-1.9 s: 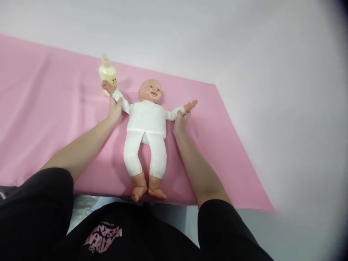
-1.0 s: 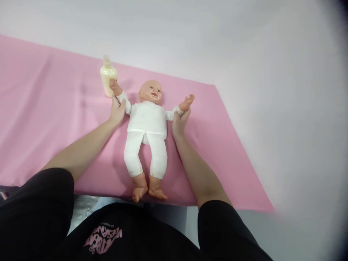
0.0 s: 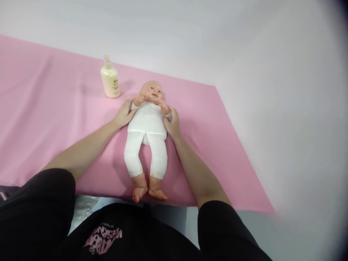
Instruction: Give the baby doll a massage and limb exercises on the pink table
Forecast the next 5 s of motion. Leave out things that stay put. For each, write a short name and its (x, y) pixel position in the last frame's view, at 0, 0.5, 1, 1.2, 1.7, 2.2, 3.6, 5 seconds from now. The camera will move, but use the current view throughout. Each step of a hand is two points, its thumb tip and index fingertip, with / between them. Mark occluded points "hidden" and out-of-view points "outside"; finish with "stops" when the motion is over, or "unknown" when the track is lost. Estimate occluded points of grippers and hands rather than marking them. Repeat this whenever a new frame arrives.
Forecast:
left hand: (138, 109)/(137, 99) (122, 96)/(120, 95) (134, 103)/(130, 95) (138, 111)/(139, 100) (126, 98)/(123, 94) (132, 102)/(129, 95) (130, 102)/(128, 94) (137, 112)/(139, 101)
right hand: (164, 116)/(165, 106) (175, 109)/(186, 99) (170, 111)/(177, 101) (164, 116)/(164, 106) (173, 110)/(183, 100) (170, 111)/(176, 102) (171, 111)/(179, 101) (164, 117)/(160, 106)

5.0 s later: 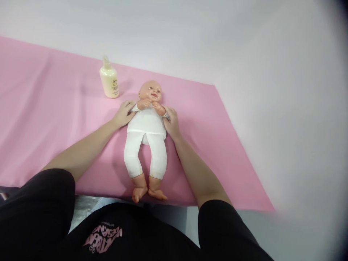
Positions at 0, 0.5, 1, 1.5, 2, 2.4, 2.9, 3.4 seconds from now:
left hand: (137, 112)/(139, 101) (123, 99)/(122, 93) (121, 97)/(119, 96) (125, 99)/(127, 92) (138, 109)/(139, 99) (137, 107)/(137, 98) (130, 102)/(129, 94) (117, 96)/(125, 95)
right hand: (164, 117)/(160, 106) (174, 110)/(183, 100) (178, 111)/(191, 100) (172, 111)/(182, 99) (165, 118)/(161, 105) (165, 117)/(161, 105) (167, 113)/(172, 102) (179, 111)/(190, 100)

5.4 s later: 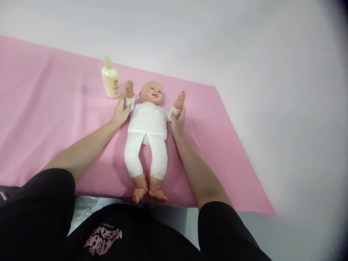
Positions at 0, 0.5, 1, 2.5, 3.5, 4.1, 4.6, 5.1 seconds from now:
left hand: (132, 104)/(131, 95) (136, 112)/(139, 100) (133, 104)/(129, 91) (138, 112)/(135, 98) (137, 108)/(125, 87) (138, 109)/(134, 92) (132, 109)/(131, 97) (137, 110)/(124, 88)
right hand: (172, 111)/(179, 101) (166, 116)/(166, 104) (171, 111)/(178, 100) (169, 115)/(175, 101) (168, 112)/(185, 98) (169, 114)/(177, 98) unknown

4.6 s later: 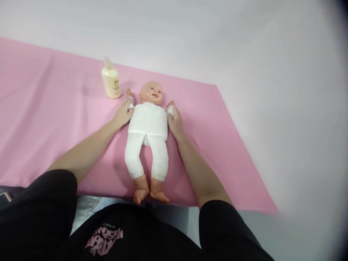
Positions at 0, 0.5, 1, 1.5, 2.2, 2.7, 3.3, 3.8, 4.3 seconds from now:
left hand: (133, 109)/(132, 98) (138, 110)/(124, 88) (140, 112)/(134, 95) (135, 108)/(131, 96) (143, 118)/(141, 107) (136, 107)/(134, 96) (140, 112)/(130, 90) (136, 106)/(133, 90) (134, 106)/(131, 100)

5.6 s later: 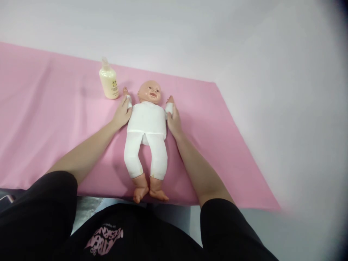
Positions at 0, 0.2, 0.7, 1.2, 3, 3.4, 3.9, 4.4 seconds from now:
left hand: (133, 107)/(130, 97) (134, 107)/(130, 97) (139, 112)/(133, 96) (133, 105)/(128, 92) (133, 106)/(125, 94) (140, 115)/(136, 103) (136, 107)/(130, 92) (134, 106)/(131, 97)

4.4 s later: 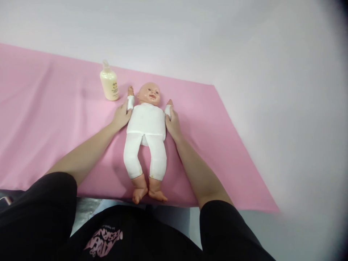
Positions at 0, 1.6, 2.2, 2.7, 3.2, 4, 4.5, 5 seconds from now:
left hand: (134, 108)/(131, 98) (133, 107)/(129, 96) (131, 111)/(130, 99) (140, 117)/(137, 105) (137, 110)/(134, 101) (132, 107)/(129, 98) (133, 109)/(128, 98) (133, 110)/(127, 96)

